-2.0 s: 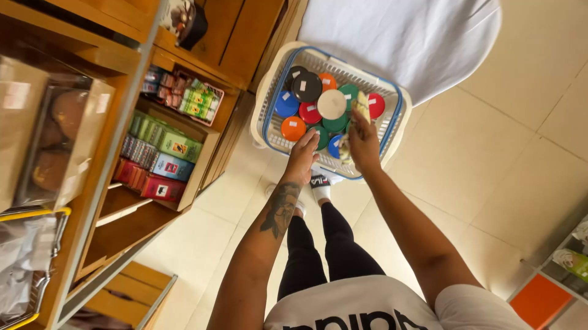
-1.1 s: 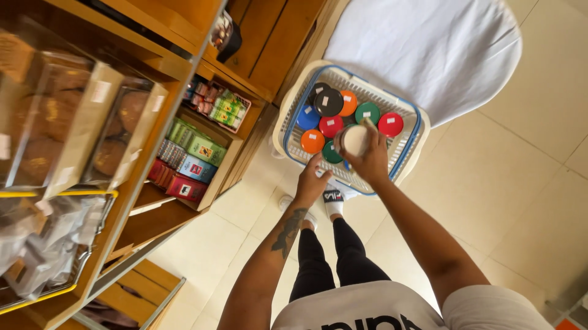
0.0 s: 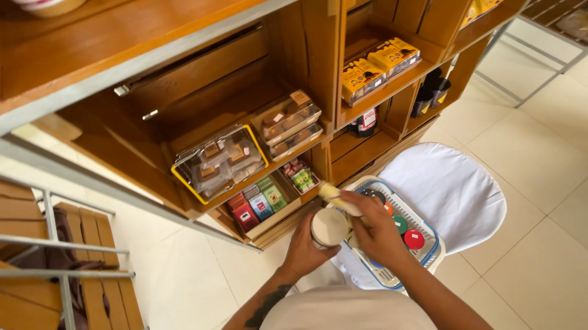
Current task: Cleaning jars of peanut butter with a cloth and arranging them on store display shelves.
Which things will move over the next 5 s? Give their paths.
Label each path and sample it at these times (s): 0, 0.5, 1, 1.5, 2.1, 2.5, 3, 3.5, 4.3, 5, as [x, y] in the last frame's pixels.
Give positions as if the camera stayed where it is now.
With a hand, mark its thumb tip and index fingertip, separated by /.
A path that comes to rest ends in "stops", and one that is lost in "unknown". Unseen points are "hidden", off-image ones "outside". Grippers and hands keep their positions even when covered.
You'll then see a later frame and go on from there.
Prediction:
yellow and white patterned cloth: [342, 202] [265, 242] [235, 248] [231, 240] [286, 257] [289, 262] [286, 258] [240, 240] [171, 118] outside
white-lidded peanut butter jar: [329, 228] [279, 249] hidden hidden [252, 247] [250, 245] [249, 249] [201, 227] [61, 79] outside
left hand: [338, 248]/[321, 210] [299, 253]/[274, 213] [282, 261]/[257, 225] [265, 255]/[249, 232] [275, 259]/[236, 229] [274, 261]/[234, 228] [272, 257]/[233, 229] [229, 258]/[193, 207] [93, 151]/outside outside
right hand: [355, 223]/[342, 198] [281, 260]/[263, 260] [246, 285]/[228, 273] [237, 270]/[231, 239] [275, 219]/[266, 219] [276, 231]/[265, 235] [282, 227]/[277, 218] [246, 240]/[235, 211] [161, 120]/[78, 2] outside

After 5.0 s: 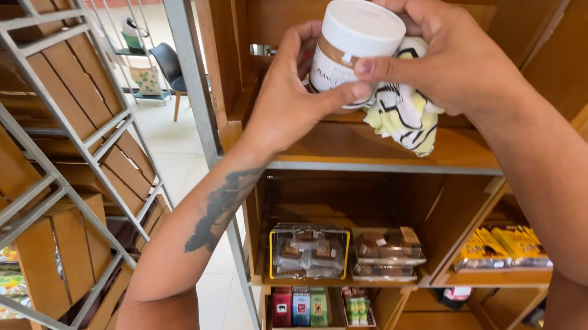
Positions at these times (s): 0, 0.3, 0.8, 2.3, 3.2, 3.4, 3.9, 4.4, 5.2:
yellow and white patterned cloth: [404, 112] [384, 67] [340, 71] [343, 246] outside outside outside outside outside
white-lidded peanut butter jar: [354, 53] [335, 24] [299, 33] hidden hidden hidden hidden hidden hidden
left hand: [363, 96]/[327, 29] [294, 77]/[289, 28] [293, 99]/[287, 54] [352, 300]/[348, 243] outside outside outside outside outside
right hand: [365, 74]/[363, 20] [343, 22]/outside [301, 34]/[310, 16] [345, 267]/[354, 226] outside outside outside outside outside

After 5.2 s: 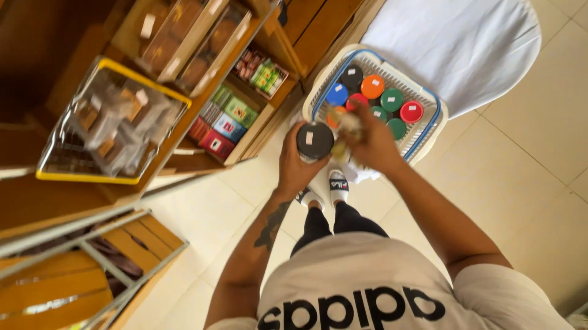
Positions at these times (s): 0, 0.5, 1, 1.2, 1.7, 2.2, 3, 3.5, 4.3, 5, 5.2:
yellow and white patterned cloth: [345, 130] [295, 136] [296, 132] [292, 141] [319, 128] [306, 145] [233, 185] [171, 230] hidden hidden hidden
black-lidded peanut butter jar: [314, 142] [299, 151] [287, 153] [287, 157] [275, 152] [268, 177] [191, 196] [79, 262] hidden hidden hidden
left hand: [331, 157]/[305, 122] [325, 159]/[288, 125] [314, 161]/[274, 126] [315, 164]/[272, 129] [304, 165]/[254, 127] [313, 202]/[251, 140] [240, 205]/[175, 150] [132, 293]/[2, 215] unknown
right hand: [342, 138]/[350, 103] [311, 153]/[292, 147] [323, 154]/[290, 148] [315, 156]/[287, 150] [338, 143]/[310, 119] [314, 114]/[284, 122] [245, 213]/[226, 188] [168, 246]/[94, 184] unknown

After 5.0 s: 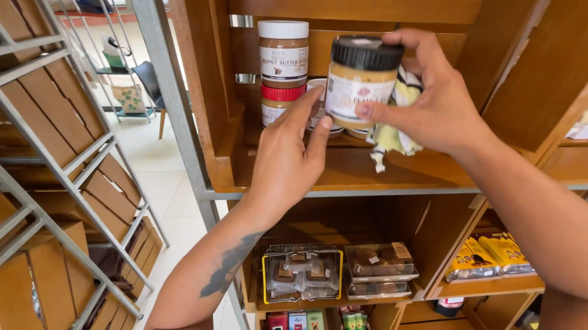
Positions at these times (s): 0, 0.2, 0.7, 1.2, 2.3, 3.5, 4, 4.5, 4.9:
yellow and white patterned cloth: [395, 128] [382, 105] [373, 76] [356, 102] outside outside outside outside outside
black-lidded peanut butter jar: [362, 82] [348, 65] [329, 52] [329, 52] hidden hidden hidden hidden hidden
left hand: [324, 124]/[318, 89] [311, 122]/[316, 82] [307, 136]/[314, 85] [311, 145]/[316, 104] outside/[304, 275] outside outside outside outside
right hand: [367, 115]/[389, 39] [354, 92]/[371, 25] [357, 64]/[372, 5] [357, 112]/[351, 85] outside/[285, 313] outside outside outside outside

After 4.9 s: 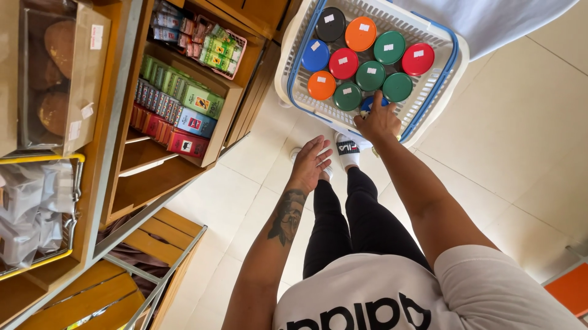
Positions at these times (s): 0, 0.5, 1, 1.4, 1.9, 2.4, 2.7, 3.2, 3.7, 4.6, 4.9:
yellow and white patterned cloth: [370, 156] [365, 168] [334, 283] outside outside outside outside outside hidden hidden hidden
blue-lidded peanut butter jar: [371, 105] [359, 120] [307, 136] [253, 159] [221, 185] [177, 220] [182, 263] [104, 325] hidden hidden hidden
left hand: [322, 140]/[322, 136] [325, 166]/[304, 134] [310, 241]/[265, 192] [255, 316]/[173, 282] outside outside outside outside unknown
right hand: [361, 118]/[378, 95] [345, 144]/[360, 118] [284, 268]/[279, 210] outside outside outside outside outside unknown

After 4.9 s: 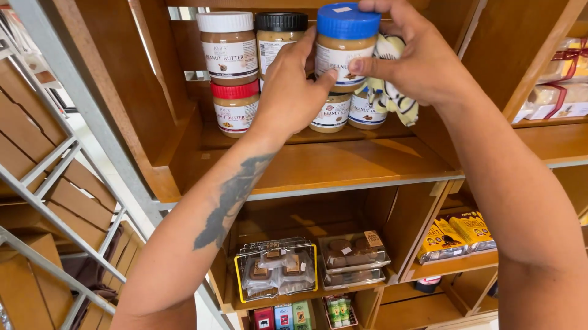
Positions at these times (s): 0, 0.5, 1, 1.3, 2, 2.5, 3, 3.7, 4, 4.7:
yellow and white patterned cloth: [390, 84] [377, 83] [376, 85] [388, 115] [249, 213] outside outside outside outside outside
blue-lidded peanut butter jar: [345, 48] [331, 51] [332, 52] [332, 52] hidden hidden hidden hidden hidden hidden
left hand: [328, 77]/[313, 26] [314, 88]/[317, 58] [318, 95]/[317, 56] [334, 146]/[331, 95] [214, 255]/[176, 216] outside/[278, 309] outside outside outside outside
right hand: [353, 72]/[363, 7] [360, 72]/[366, 38] [355, 81]/[368, 31] [382, 118]/[378, 82] [240, 246]/[188, 224] outside outside outside outside outside

